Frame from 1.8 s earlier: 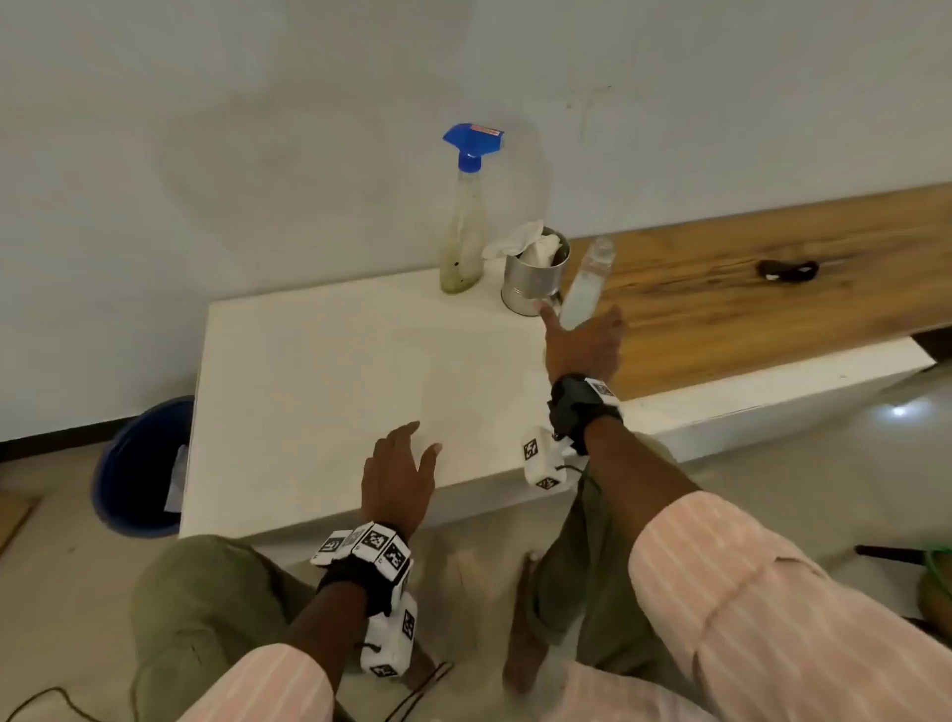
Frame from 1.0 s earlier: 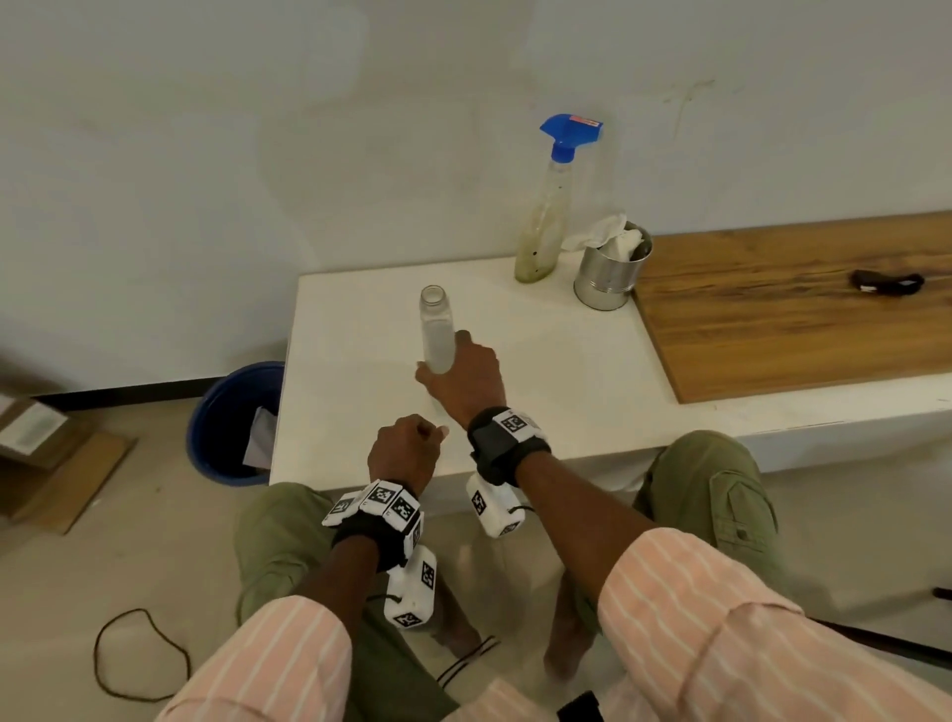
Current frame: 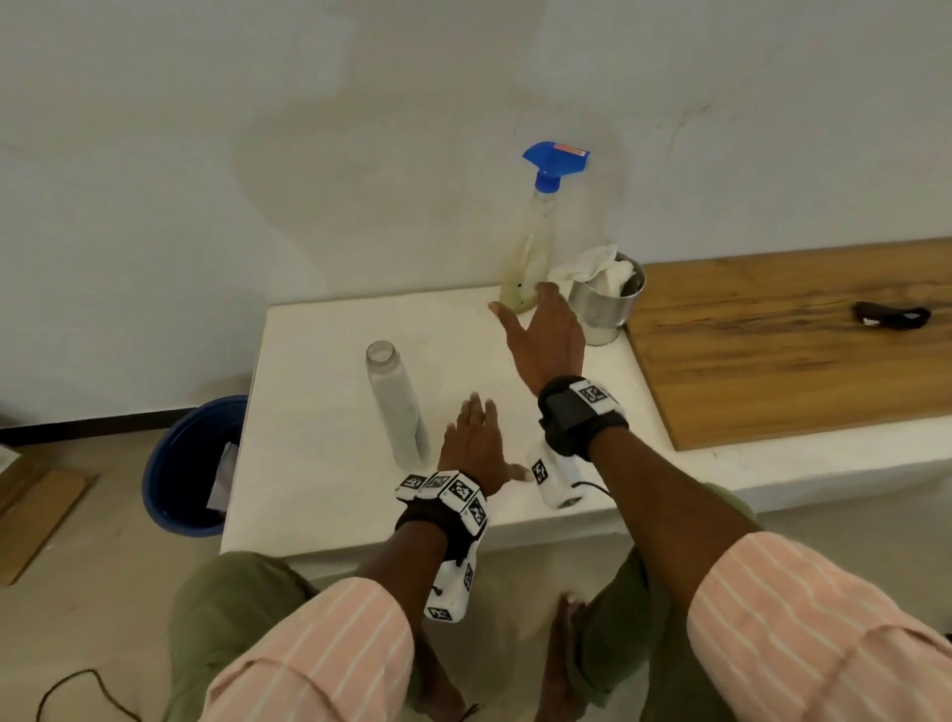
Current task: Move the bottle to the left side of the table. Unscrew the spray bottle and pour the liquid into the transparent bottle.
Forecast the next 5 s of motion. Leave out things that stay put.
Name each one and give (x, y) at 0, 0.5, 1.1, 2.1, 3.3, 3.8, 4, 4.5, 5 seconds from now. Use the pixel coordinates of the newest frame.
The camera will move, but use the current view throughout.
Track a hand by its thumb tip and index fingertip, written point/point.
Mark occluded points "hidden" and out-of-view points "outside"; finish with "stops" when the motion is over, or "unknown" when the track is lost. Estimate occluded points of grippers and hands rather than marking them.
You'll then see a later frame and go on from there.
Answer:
yellowish stained bottle: (528, 256) (521, 259) (524, 409) (520, 430) (528, 426) (517, 409) (505, 411) (499, 424) (499, 424)
blue trigger spray head: (553, 161) (548, 166) (547, 307) (537, 321) (524, 314) (368, 246) (205, 195) outside (15, 242)
left hand: (527, 474)/(485, 399) (523, 491)/(483, 381) (505, 450)/(493, 420) (545, 340)/(518, 320) (547, 327)/(520, 319) (402, 258)/(418, 257) (245, 205)/(292, 194) outside (45, 245)/(117, 234)
right hand: (495, 300)/(534, 289) (511, 234)/(543, 225) (498, 385)/(518, 361) (517, 380)/(523, 352) (514, 379)/(521, 346) (488, 379)/(533, 353) (482, 379)/(522, 338) (372, 375)/(405, 325) (373, 364)/(382, 344)

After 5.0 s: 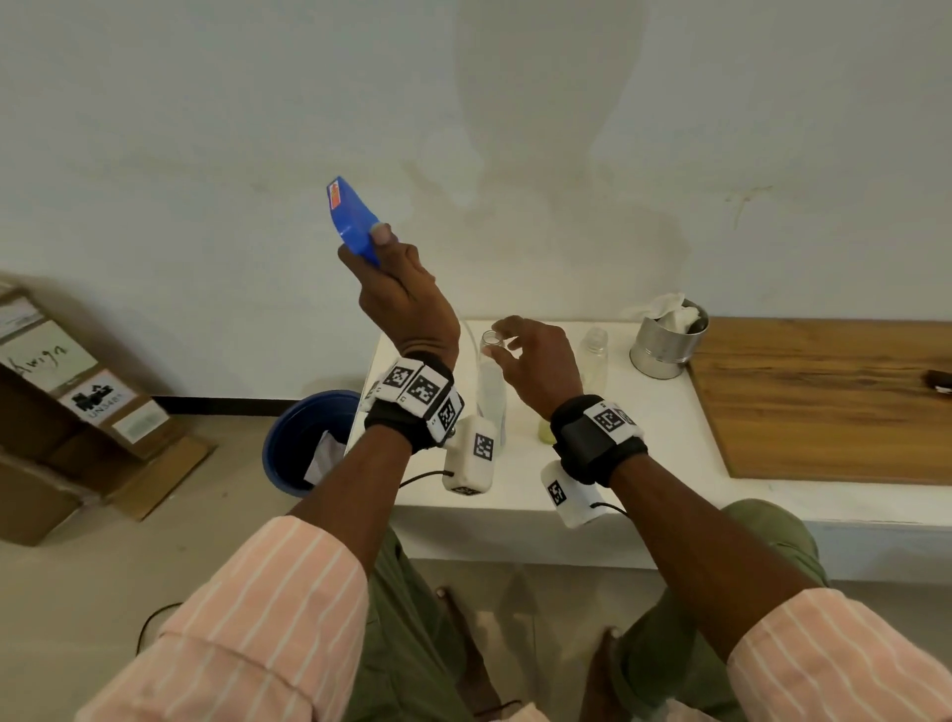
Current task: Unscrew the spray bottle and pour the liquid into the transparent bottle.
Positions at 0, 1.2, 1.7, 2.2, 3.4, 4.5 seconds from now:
clear bottle with blue label: (492, 387) (492, 393) (493, 413) stops
blue trigger spray head: (354, 219) (401, 220) (501, 316) (506, 322) (506, 333) (504, 325)
left hand: (372, 221)/(375, 227) (423, 225)/(420, 235) (504, 341)/(493, 325) (491, 340)/(479, 332) (507, 353)/(491, 339) (509, 348)/(496, 332)
right hand: (487, 344)/(493, 333) (485, 344)/(494, 338) (484, 373)/(499, 347) (481, 370)/(503, 362) (488, 372)/(523, 366) (482, 378)/(510, 359)

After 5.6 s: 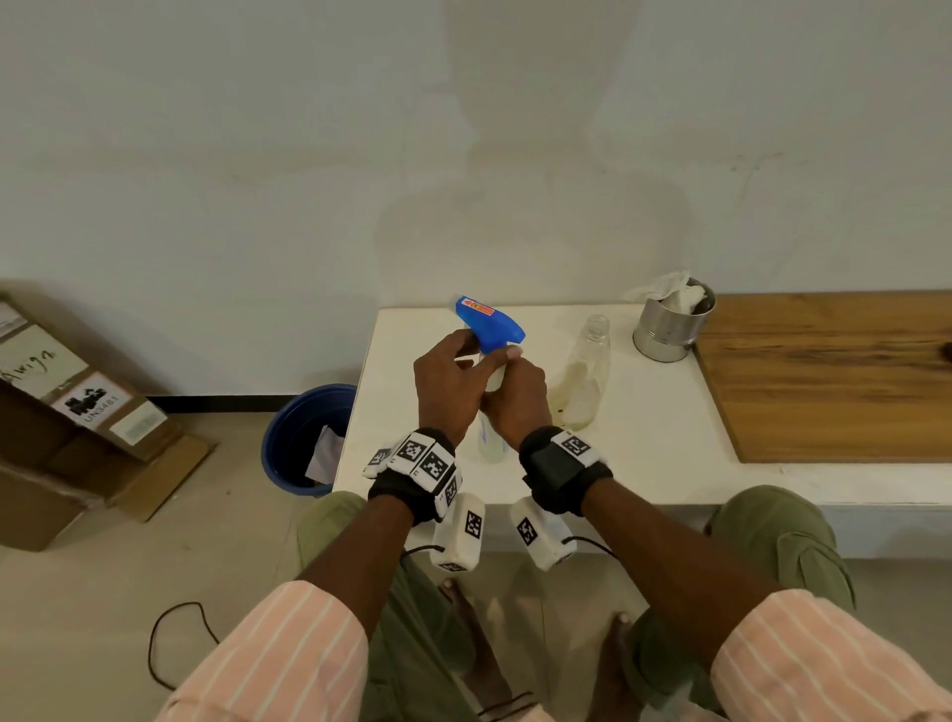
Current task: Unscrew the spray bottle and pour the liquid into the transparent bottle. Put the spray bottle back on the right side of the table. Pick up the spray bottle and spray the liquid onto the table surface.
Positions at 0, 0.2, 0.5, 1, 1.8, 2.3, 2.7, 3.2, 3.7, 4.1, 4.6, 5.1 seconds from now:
clear bottle with blue label: (492, 421) (495, 417) (502, 418) (505, 408) (509, 377) (509, 377) (509, 377) (509, 377) (509, 377) (492, 405) (468, 417) (481, 493)
yellowish stained bottle: (582, 377) (582, 377) (582, 377) (569, 395) (395, 384) (368, 277) (383, 269) (392, 270) stops
blue trigger spray head: (489, 323) (488, 322) (495, 324) (496, 323) (490, 321) (490, 321) (490, 321) (490, 321) (490, 321) (496, 321) (459, 315) (435, 359)
left hand: (509, 345)/(492, 333) (504, 338)/(491, 341) (513, 352)/(499, 338) (507, 358)/(483, 349) (375, 404)/(376, 400) (417, 421)/(380, 368) (414, 422)/(375, 362) (417, 408)/(380, 362) (439, 437)/(412, 410) (461, 446)/(430, 408) (445, 461)/(410, 406) (436, 481)/(398, 412)
right hand: (475, 383)/(486, 368) (478, 378)/(486, 359) (485, 397)/(502, 364) (568, 335)/(596, 299) (402, 351)/(398, 323) (372, 248)/(376, 229) (370, 230)/(383, 213) (362, 237)/(391, 210) (423, 229)/(493, 199) (459, 321)/(480, 337) (427, 299)/(448, 336) (397, 349)/(425, 379)

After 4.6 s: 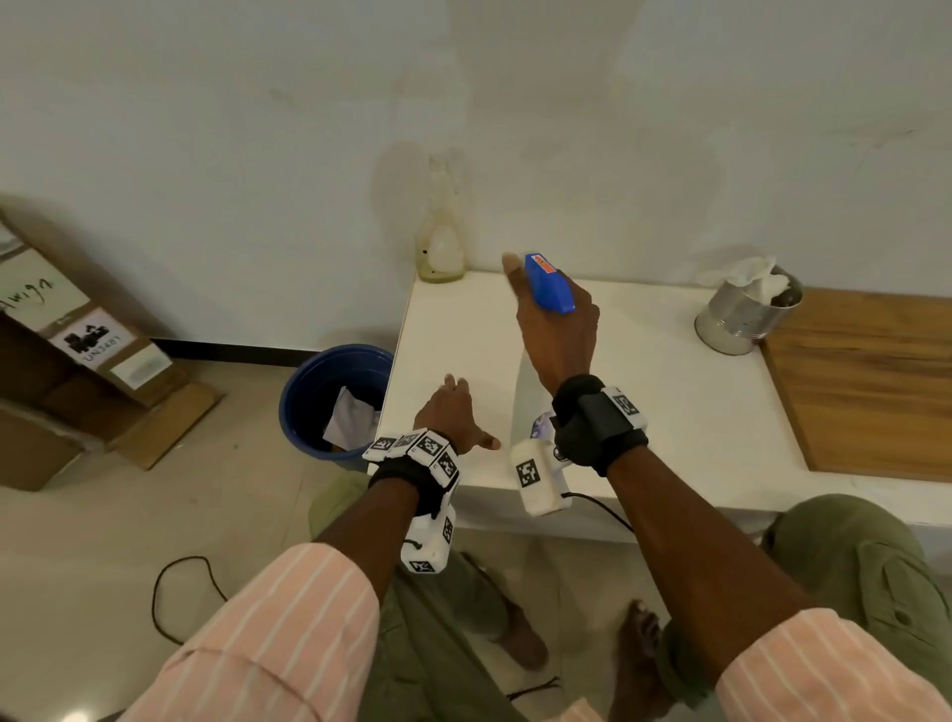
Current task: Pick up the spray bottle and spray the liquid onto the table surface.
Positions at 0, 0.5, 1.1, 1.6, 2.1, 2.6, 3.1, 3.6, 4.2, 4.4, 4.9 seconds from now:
clear bottle with blue label: (533, 399) (533, 479) (522, 467) (540, 467) (567, 478) (615, 502) (583, 571) (618, 557) (697, 617) (713, 520) (773, 400)
blue trigger spray head: (549, 284) (501, 330) (502, 317) (531, 318) (529, 329) (611, 348) (513, 417) (607, 398) (717, 444) (794, 391) (831, 307)
left hand: (496, 442)/(457, 378) (482, 462)/(442, 384) (471, 439)/(449, 386) (501, 439)/(487, 392) (519, 439)/(504, 390) (524, 426)/(493, 404) (455, 440)/(424, 416) (534, 441)/(491, 421) (672, 456)/(626, 432) (748, 443)/(694, 487) (783, 418)/(746, 393)
right hand: (515, 261)/(528, 307) (462, 315)/(484, 352) (454, 305)/(480, 337) (481, 305)/(507, 344) (482, 320)/(504, 345) (569, 333)/(586, 362) (460, 421)/(478, 442) (559, 385)/(579, 410) (681, 415)/(685, 454) (764, 352)/(748, 402) (770, 345)/(798, 342)

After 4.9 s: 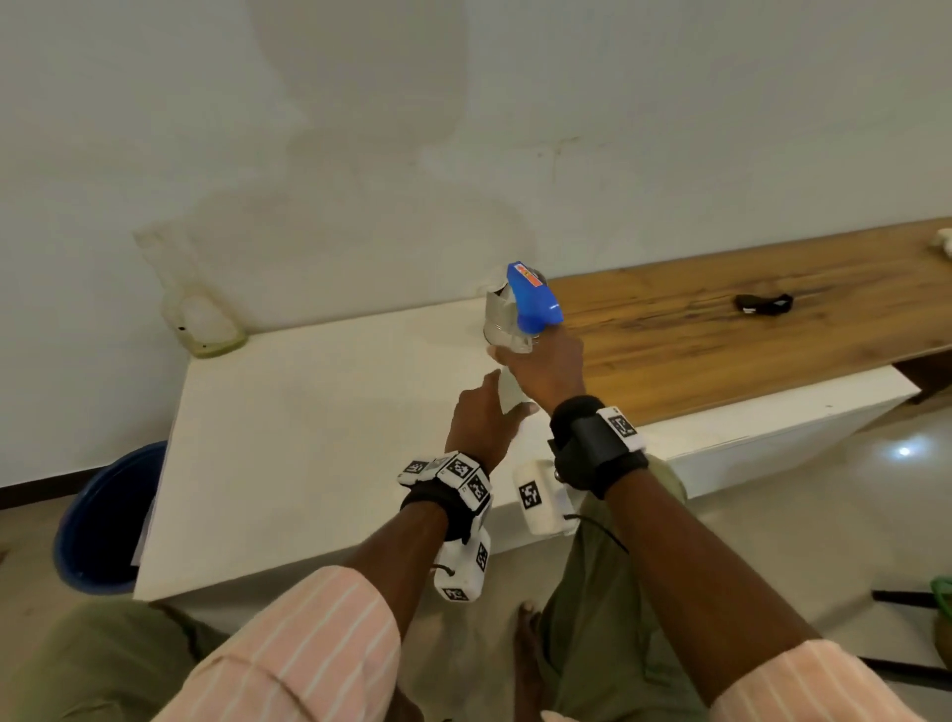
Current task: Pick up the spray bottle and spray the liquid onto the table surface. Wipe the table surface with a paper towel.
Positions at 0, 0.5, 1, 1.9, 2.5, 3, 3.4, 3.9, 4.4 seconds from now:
clear bottle with blue label: (519, 390) (560, 351) (564, 344) stops
blue trigger spray head: (533, 298) (582, 264) (590, 257) stops
white paper towel: (500, 275) (500, 275) (500, 275) (457, 292) hidden hidden hidden hidden hidden
left hand: (533, 404)/(508, 388) (540, 415)/(499, 370) (507, 414)/(469, 371) (470, 477)/(439, 409) (462, 528)/(429, 430) (463, 529)/(430, 431) (426, 513)/(403, 426) (387, 477)/(363, 387) (384, 474)/(361, 376)
right hand: (495, 343)/(522, 334) (554, 319)/(569, 298) (568, 299)/(593, 307) (458, 299)/(454, 296) (451, 435)/(483, 400) (532, 451)/(572, 432) (485, 459)/(516, 427) (430, 397)/(473, 375) (414, 379)/(446, 350)

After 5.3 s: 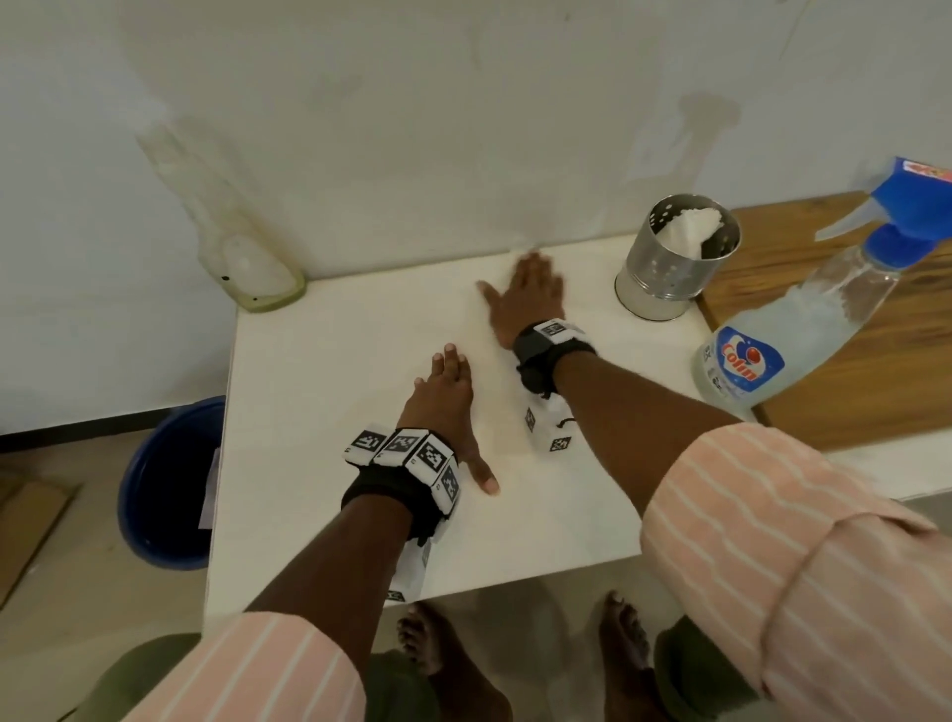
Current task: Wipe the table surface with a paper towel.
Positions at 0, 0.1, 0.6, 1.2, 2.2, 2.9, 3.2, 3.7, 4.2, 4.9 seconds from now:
white paper towel: (525, 247) (528, 246) (521, 253) hidden hidden hidden hidden hidden hidden (325, 283)
left hand: (494, 487)/(456, 348) (495, 488)/(456, 348) (494, 487)/(454, 348) (475, 586)/(417, 430) (413, 583)/(387, 465) (268, 524)/(261, 505) (238, 518)/(222, 507) (206, 496)/(190, 480) (215, 449)/(195, 410) (309, 417)/(275, 391)
right hand: (477, 287)/(520, 259) (476, 280)/(532, 260) (488, 308)/(527, 270) (449, 454)/(455, 405) (461, 581)/(534, 511) (273, 633)/(290, 544) (343, 558)/(343, 485) (255, 544)/(252, 471) (229, 401)/(259, 345) (327, 329)/(345, 286)

